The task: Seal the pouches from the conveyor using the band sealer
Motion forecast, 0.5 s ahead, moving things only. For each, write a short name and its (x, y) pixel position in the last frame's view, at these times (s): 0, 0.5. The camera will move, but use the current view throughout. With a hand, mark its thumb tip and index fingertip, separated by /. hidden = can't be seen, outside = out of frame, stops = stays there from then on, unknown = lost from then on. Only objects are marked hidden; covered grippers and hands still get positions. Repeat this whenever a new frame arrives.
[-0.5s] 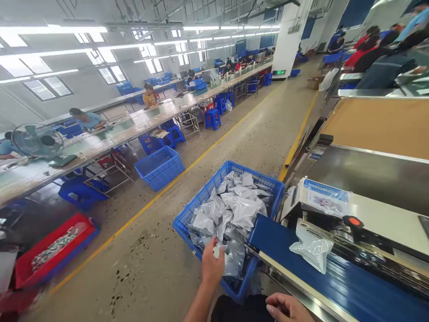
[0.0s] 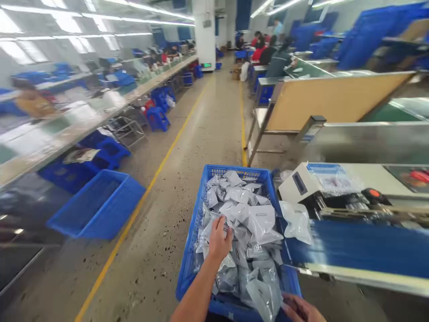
left hand: (226, 229)/(224, 216) (195, 228)/(196, 217)

